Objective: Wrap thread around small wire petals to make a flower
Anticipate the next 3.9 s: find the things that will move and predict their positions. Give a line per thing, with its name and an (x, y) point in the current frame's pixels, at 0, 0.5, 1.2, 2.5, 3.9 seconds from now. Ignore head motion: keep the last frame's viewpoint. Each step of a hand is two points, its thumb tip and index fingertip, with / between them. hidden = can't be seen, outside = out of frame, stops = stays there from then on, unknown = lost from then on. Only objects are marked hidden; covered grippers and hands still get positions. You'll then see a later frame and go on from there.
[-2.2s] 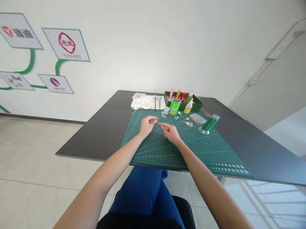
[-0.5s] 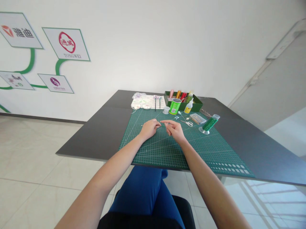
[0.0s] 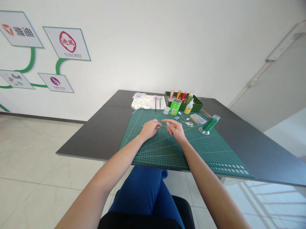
right hand: (166, 123)/(162, 122) (168, 122)/(164, 121) (168, 121)/(164, 120) (172, 119)/(169, 118) (173, 119)/(170, 117)

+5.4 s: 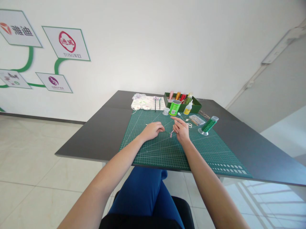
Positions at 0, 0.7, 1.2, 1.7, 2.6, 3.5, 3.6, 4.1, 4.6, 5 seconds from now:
pink wire flower on thin green stem: (171, 134) (170, 136) (172, 135) (174, 134) (169, 118) (167, 115) (167, 115) (165, 114) (163, 113) (162, 113)
left hand: (162, 130)/(164, 132) (160, 131)/(162, 134) (164, 131)/(165, 133) (165, 131)/(166, 133) (162, 123)/(161, 122) (159, 120)/(160, 120) (159, 120)/(160, 120) (157, 119)/(158, 119) stops

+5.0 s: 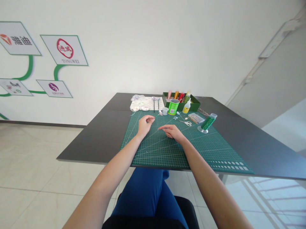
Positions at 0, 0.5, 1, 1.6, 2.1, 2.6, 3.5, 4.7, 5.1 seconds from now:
pink wire flower on thin green stem: (161, 113) (161, 115) (162, 118) (164, 122) (166, 128) (167, 132) (168, 136) (171, 131) (168, 121)
left hand: (154, 120)/(155, 118) (154, 121)/(155, 120) (154, 123)/(155, 122) (156, 125)/(157, 126) (158, 128)/(160, 129) (159, 128)/(161, 130) (160, 129)/(162, 133) (163, 128)/(165, 129) (161, 124)/(162, 123)
right hand: (162, 130)/(158, 130) (161, 131)/(157, 132) (161, 131)/(157, 132) (162, 130)/(157, 130) (165, 126)/(160, 124) (167, 124)/(162, 122) (168, 128)/(163, 126) (168, 128)/(163, 125) (169, 124)/(168, 123)

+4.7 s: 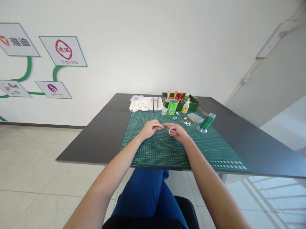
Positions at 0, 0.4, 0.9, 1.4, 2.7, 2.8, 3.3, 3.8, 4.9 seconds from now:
pink wire flower on thin green stem: (170, 131) (167, 121) (165, 118) (164, 115) (164, 115) (164, 115) (161, 114) (162, 118) (164, 123)
left hand: (162, 128)/(164, 129) (160, 124)/(161, 123) (159, 123)/(160, 122) (158, 122)/(159, 120) (159, 123)/(160, 121) (158, 123)/(160, 120) (155, 121)/(157, 118) (154, 123)/(157, 122) (154, 126)/(157, 126)
right hand: (168, 128)/(162, 126) (168, 124)/(167, 123) (167, 124)/(165, 123) (165, 125)/(163, 122) (160, 128)/(164, 115) (160, 127)/(161, 117) (161, 126)/(157, 126) (160, 129)/(155, 127) (158, 130)/(153, 129)

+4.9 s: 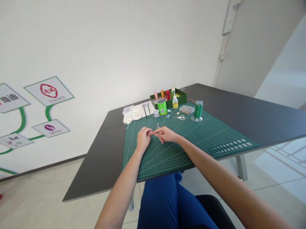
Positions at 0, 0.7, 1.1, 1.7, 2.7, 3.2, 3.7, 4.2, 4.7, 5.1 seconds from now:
pink wire flower on thin green stem: (158, 126) hidden hidden (172, 135) (165, 126) (161, 123) (161, 125) (166, 131) (168, 133) (170, 135)
left hand: (150, 132)/(153, 131) (152, 132)/(154, 133) (157, 133)/(160, 133) (162, 137)/(165, 137) (157, 132)/(159, 133) (155, 130)/(156, 130) (153, 130)/(156, 130) (157, 134)/(160, 134) (158, 135)/(161, 135) (160, 137)/(163, 137)
right hand: (154, 135)/(150, 136) (154, 131)/(151, 134) (159, 127)/(156, 130) (165, 124)/(159, 125) (165, 131)/(163, 135) (167, 133)/(164, 137) (165, 135)/(163, 140) (165, 130)/(160, 132) stops

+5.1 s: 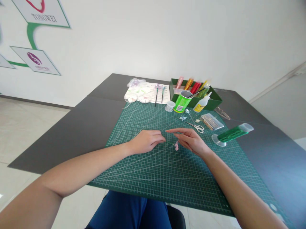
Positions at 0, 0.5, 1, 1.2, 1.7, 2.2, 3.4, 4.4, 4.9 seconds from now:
pink wire flower on thin green stem: (176, 146) (177, 151) (179, 150) (180, 149) (180, 148) (181, 146) (176, 131) (171, 121) (167, 117)
left hand: (162, 141)/(166, 143) (161, 144)/(166, 146) (163, 144)/(167, 145) (164, 144)/(168, 145) (164, 144)/(168, 143) (164, 143)/(171, 142) (162, 133)/(166, 133) (158, 126)/(161, 126) (156, 124)/(158, 123)
right hand: (174, 134)/(166, 132) (174, 135)/(166, 135) (173, 139)/(166, 139) (173, 138)/(167, 140) (173, 139)/(166, 140) (172, 141)/(166, 141) (171, 144)/(162, 140) (186, 124)/(179, 120) (192, 121)/(190, 116)

